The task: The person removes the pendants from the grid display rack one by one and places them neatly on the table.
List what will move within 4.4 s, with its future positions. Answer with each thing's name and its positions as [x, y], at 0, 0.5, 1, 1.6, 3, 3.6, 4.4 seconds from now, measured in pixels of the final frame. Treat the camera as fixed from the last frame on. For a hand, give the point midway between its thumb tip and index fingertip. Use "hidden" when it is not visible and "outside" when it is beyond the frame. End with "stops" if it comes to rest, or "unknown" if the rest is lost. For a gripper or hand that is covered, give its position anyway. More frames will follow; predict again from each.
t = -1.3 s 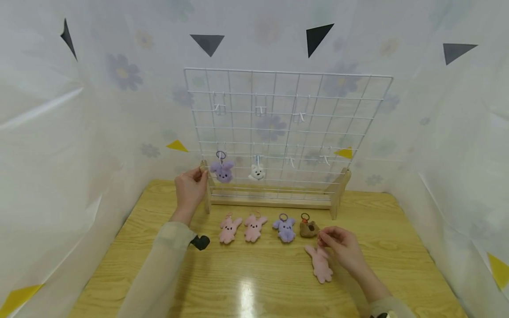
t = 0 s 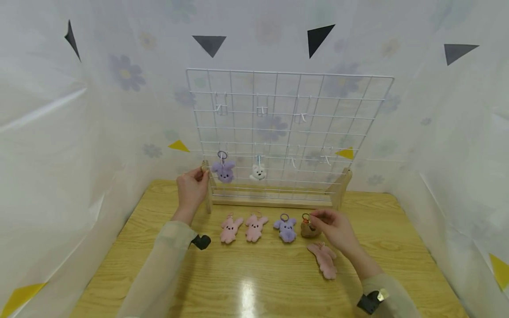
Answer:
right hand: [312, 218] [302, 203] [293, 195] [281, 188] [265, 168] [262, 164] [261, 161]

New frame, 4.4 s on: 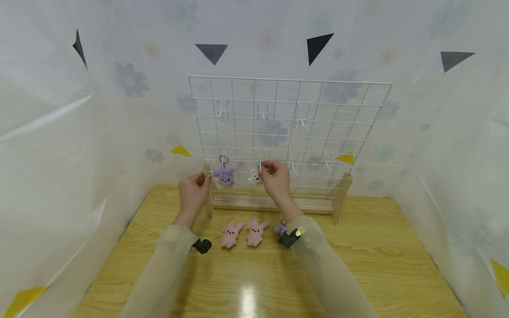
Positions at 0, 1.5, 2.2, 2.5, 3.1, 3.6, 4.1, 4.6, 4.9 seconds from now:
white plush bear keychain: [256, 178] [257, 184] [257, 187] [258, 187] [259, 192] [263, 201] [269, 215] [275, 229] [278, 239]
right hand: [262, 166] [263, 171] [264, 174] [263, 174] [265, 180] [270, 189] [278, 205] [284, 219] [287, 230]

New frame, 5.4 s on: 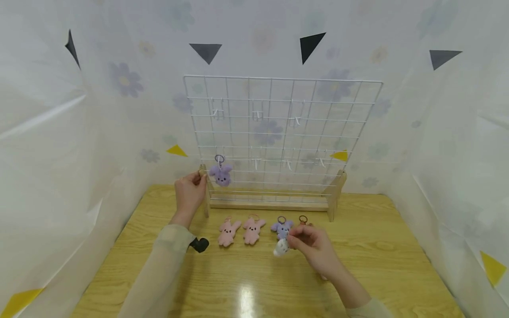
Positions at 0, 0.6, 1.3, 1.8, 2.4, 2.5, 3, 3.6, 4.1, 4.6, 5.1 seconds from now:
white plush bear keychain: [281, 247] [287, 258] [294, 274] [292, 273] [289, 267] [289, 266] [287, 264] stops
right hand: [290, 240] [296, 250] [303, 266] [299, 262] [291, 253] [290, 251] [288, 248] [288, 245] [283, 235] [274, 221] [265, 202]

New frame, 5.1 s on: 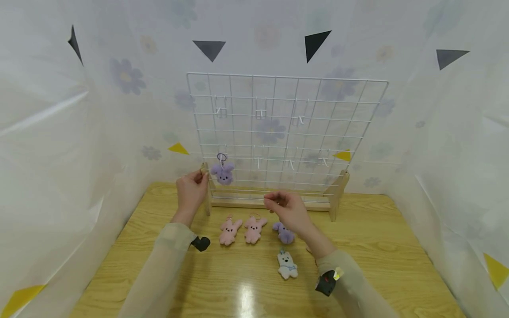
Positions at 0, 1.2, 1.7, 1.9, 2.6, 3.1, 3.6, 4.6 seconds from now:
right hand: [267, 201] [239, 185] [233, 176] [232, 173] [228, 164] [227, 162] stops

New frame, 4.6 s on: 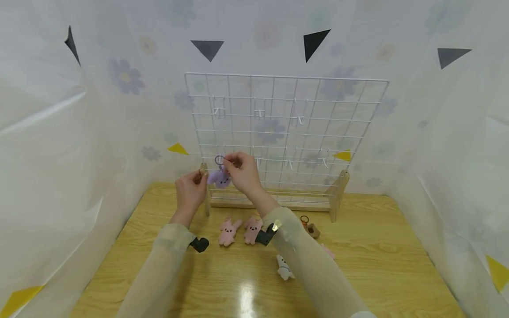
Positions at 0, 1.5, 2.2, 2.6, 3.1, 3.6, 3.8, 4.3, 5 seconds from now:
purple plush bunny keychain: [220, 178] [222, 199] [236, 212] [239, 223] [250, 237] [253, 246] [252, 249] [253, 261] [252, 274]
right hand: [225, 161] [230, 179] [243, 193] [248, 206] [258, 222] [261, 233] [261, 236] [261, 247] [261, 261]

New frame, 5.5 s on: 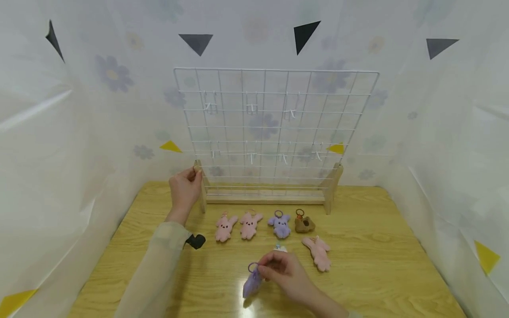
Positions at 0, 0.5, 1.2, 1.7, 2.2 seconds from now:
purple plush bunny keychain: [252, 284] [252, 272] [251, 267] stops
right hand: [261, 268] [258, 255] [254, 243] stops

